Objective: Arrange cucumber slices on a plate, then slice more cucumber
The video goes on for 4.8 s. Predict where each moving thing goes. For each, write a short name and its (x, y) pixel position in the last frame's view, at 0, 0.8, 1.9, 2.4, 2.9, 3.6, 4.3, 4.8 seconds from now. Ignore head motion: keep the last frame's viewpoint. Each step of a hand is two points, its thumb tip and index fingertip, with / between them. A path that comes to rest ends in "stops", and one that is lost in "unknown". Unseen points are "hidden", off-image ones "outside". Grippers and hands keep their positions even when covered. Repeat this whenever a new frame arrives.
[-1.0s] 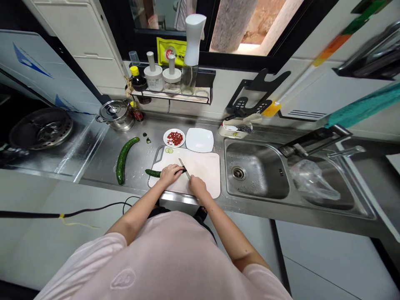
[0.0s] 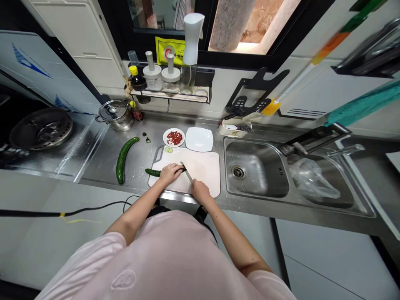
steel kitchen knife with black handle: (189, 175) (196, 174) (202, 177) (202, 176) (204, 177) (203, 176) (199, 171) (191, 170)
thin round cucumber slice: hidden hidden (187, 167) (172, 152) stops
left hand: (182, 170)/(183, 168) (182, 170)/(183, 167) (187, 166)/(188, 165) (174, 153)/(173, 152) (170, 151)/(171, 149) (170, 150)/(171, 150) (177, 166)/(177, 165) (182, 170)/(184, 168)
right hand: (194, 185)/(193, 185) (201, 181)/(201, 181) (204, 181)/(204, 172) (208, 183)/(209, 175) (209, 184)/(210, 176) (208, 184)/(209, 176) (206, 178)/(205, 174) (195, 178)/(196, 179)

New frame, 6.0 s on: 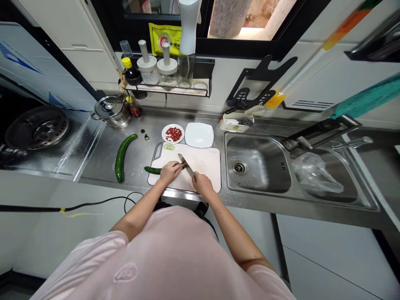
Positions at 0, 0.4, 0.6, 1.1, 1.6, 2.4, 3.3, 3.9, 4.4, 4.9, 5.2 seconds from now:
steel kitchen knife with black handle: (189, 168) (190, 172) (191, 174) (193, 176) (189, 171) (190, 173) (189, 171) (187, 169) (190, 175) (189, 172) (188, 172)
right hand: (195, 178)/(195, 178) (196, 182)/(196, 183) (198, 184)/(198, 185) (199, 185)/(198, 186) (196, 180)/(195, 181) (197, 182)/(196, 183) (195, 181)/(195, 182) (192, 178)/(192, 179) (196, 184)/(196, 185) (194, 181)/(193, 182) (194, 181)/(194, 182)

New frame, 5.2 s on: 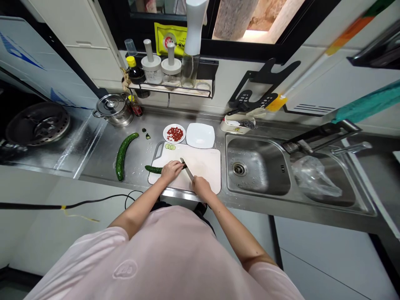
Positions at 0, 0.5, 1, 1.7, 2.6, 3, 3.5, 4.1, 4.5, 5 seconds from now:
steel kitchen knife with black handle: (189, 172) (190, 175) (188, 172) (186, 167) (186, 167) (184, 164) (188, 173) (186, 166) (184, 164) (187, 170)
right hand: (195, 182)/(194, 182) (195, 184)/(195, 185) (194, 181)/(193, 182) (191, 176)/(190, 176) (192, 177)/(191, 177) (190, 173)/(189, 173) (195, 183)/(194, 183) (191, 176)/(190, 176) (190, 173)/(188, 173) (193, 179)/(192, 180)

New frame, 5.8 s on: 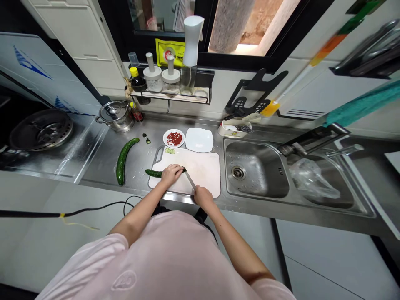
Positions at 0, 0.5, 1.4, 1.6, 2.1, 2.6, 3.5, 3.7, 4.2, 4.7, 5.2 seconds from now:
steel kitchen knife with black handle: (191, 181) (192, 182) (198, 178) (198, 180) (200, 179) (202, 179) (203, 176) (203, 176) (202, 173) (194, 171) (190, 171)
thin round cucumber slice: hidden hidden (187, 167) (185, 167) (180, 161) (175, 153) stops
left hand: (182, 170)/(184, 169) (182, 170)/(184, 169) (181, 166)/(182, 162) (186, 168)/(187, 165) (180, 161)/(180, 160) (174, 153)/(174, 150) (174, 153)/(174, 151) (174, 153)/(173, 151) (178, 165)/(178, 163) (179, 169)/(180, 167) (181, 170)/(183, 168)
right hand: (197, 191)/(196, 191) (198, 193)/(198, 194) (203, 189)/(205, 182) (202, 190)/(204, 181) (205, 190)/(207, 182) (207, 189)/(208, 182) (207, 187)/(208, 181) (208, 187)/(207, 182) (207, 184)/(207, 182) (199, 180)/(199, 180) (195, 180)/(195, 180)

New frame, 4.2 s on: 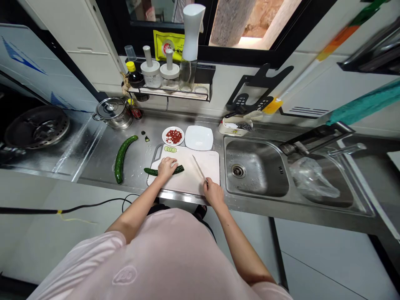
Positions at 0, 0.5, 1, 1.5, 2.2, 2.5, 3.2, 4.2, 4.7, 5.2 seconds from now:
steel kitchen knife with black handle: (201, 172) (194, 170) (189, 170) (187, 170) (189, 175) (191, 176) (188, 172) (188, 174) (187, 171) (189, 176)
left hand: (177, 164)/(177, 161) (178, 168)/(179, 166) (180, 169)/(182, 167) stops
right hand: (206, 183)/(206, 181) (198, 179)/(198, 178) (194, 179)/(194, 179) (194, 180)/(193, 179) (196, 184)/(196, 185) (197, 186)/(196, 186) (194, 181)/(193, 181) (195, 184)/(194, 184) (192, 180)/(192, 180) (196, 185)/(194, 185)

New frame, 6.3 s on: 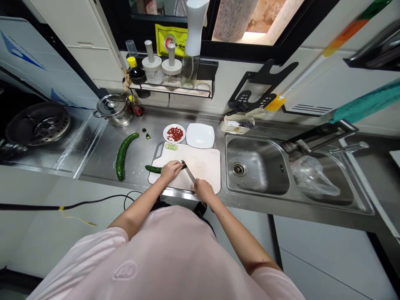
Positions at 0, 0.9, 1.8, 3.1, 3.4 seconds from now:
steel kitchen knife with black handle: (191, 175) (188, 170) (188, 170) (185, 166) (185, 165)
right hand: (197, 185)/(196, 185) (194, 179)/(193, 180) (193, 180)/(192, 180) (191, 176)/(190, 176) (191, 176)/(190, 176)

